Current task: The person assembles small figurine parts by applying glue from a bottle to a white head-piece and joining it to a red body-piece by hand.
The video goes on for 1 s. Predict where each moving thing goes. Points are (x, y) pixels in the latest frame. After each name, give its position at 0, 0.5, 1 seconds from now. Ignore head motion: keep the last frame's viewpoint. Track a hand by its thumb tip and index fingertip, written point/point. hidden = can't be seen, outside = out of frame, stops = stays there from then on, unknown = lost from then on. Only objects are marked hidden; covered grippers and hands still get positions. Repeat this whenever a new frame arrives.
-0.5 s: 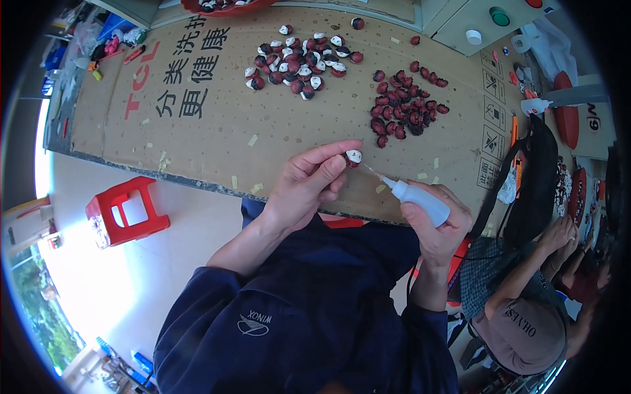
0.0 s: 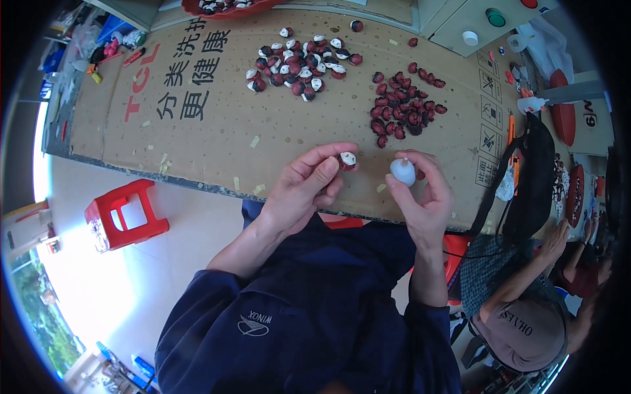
white and red figurine head-piece: (347, 161) (339, 174) (362, 198)
white plastic glue bottle: (402, 171) (368, 161) (368, 161)
small dark red body-piece: (399, 133) (399, 133) (399, 196)
left hand: (332, 157)/(351, 144) (325, 172)/(345, 162) (348, 195)/(367, 185)
right hand: (392, 180)/(405, 155) (403, 156)/(405, 143) (392, 204)/(397, 183)

